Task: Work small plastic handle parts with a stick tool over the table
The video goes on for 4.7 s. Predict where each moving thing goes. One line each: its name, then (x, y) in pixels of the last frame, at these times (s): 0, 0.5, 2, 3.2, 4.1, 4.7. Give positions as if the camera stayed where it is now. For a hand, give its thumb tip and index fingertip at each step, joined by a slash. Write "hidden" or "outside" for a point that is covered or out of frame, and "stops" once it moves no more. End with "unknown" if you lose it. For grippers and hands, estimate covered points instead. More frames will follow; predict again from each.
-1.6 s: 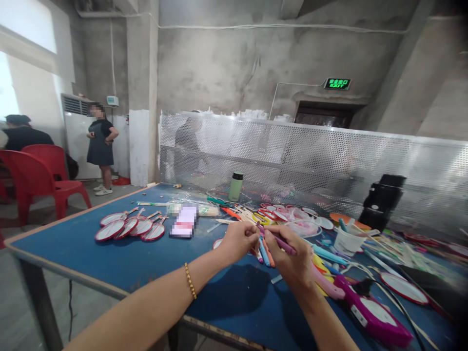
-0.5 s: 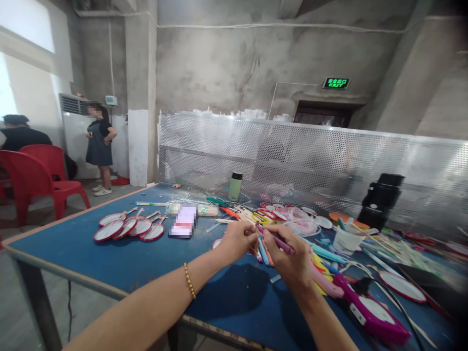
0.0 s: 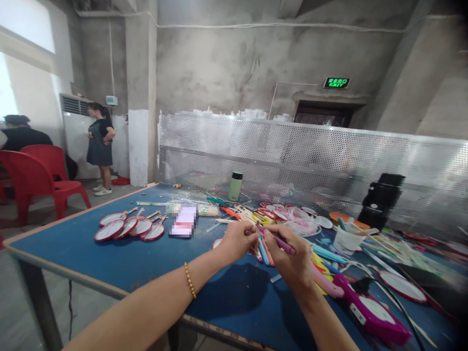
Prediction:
left hand: (259, 238)/(257, 241) (259, 238)/(257, 241) (260, 247)/(260, 249) (259, 243)/(254, 247) stops

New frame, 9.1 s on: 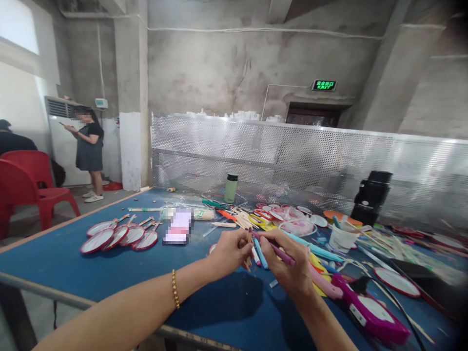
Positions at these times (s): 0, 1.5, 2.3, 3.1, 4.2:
right hand: (263, 240)/(258, 240) (269, 236)/(261, 231) (267, 238)/(260, 235) (269, 235)/(263, 230) (260, 240)/(255, 241)

